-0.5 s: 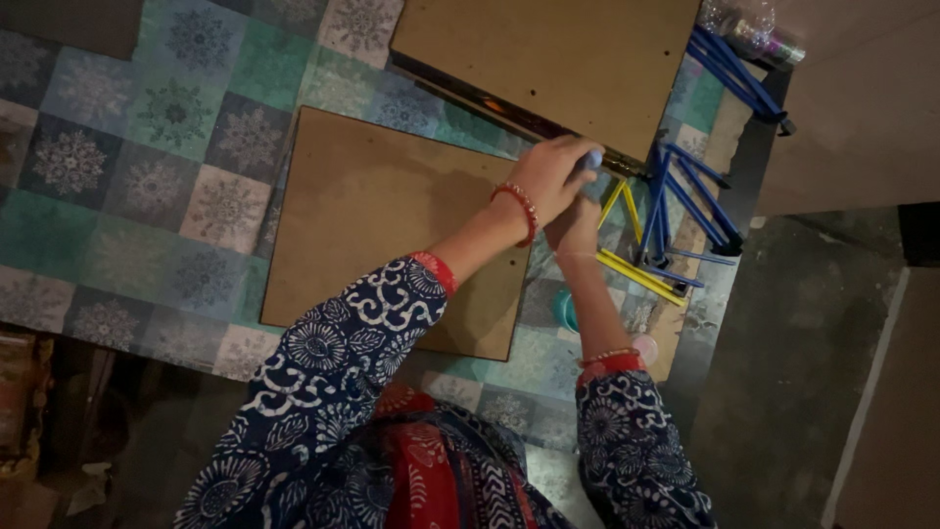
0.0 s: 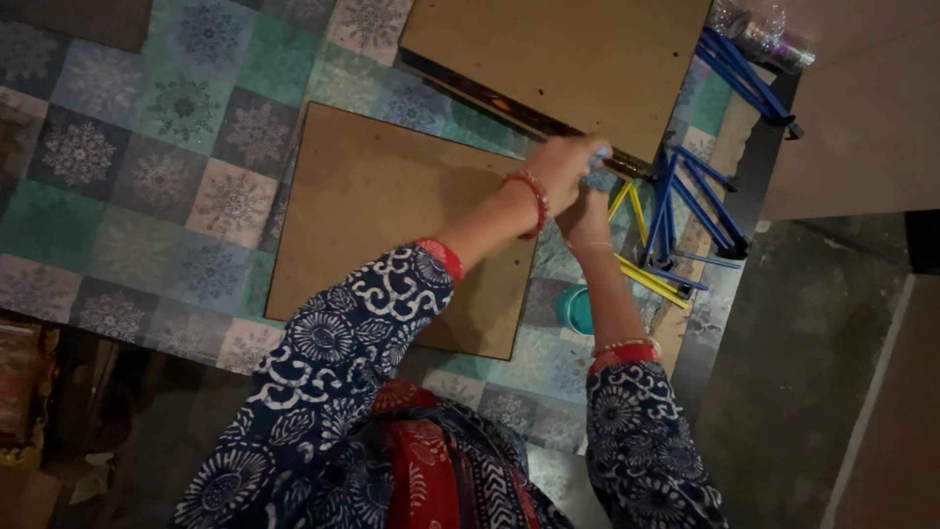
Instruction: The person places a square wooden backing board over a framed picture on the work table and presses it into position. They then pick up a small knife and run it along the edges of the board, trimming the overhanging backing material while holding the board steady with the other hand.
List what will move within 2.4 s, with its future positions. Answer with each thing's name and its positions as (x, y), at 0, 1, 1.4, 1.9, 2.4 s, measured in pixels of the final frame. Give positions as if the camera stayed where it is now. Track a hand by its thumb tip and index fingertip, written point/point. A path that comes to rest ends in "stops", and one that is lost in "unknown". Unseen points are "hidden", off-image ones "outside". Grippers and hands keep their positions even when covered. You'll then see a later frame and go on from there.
small knife with light blue handle: (596, 170) (596, 122) (565, 153) (557, 160) (548, 157)
left hand: (573, 172)/(604, 152) (517, 99)/(526, 73) (460, 192)/(479, 149) (473, 188)/(476, 152) (471, 187)/(474, 152)
right hand: (550, 189)/(557, 192) (530, 146)/(553, 160) (508, 150)/(523, 158) (502, 153)/(517, 172) (496, 150)/(508, 162)

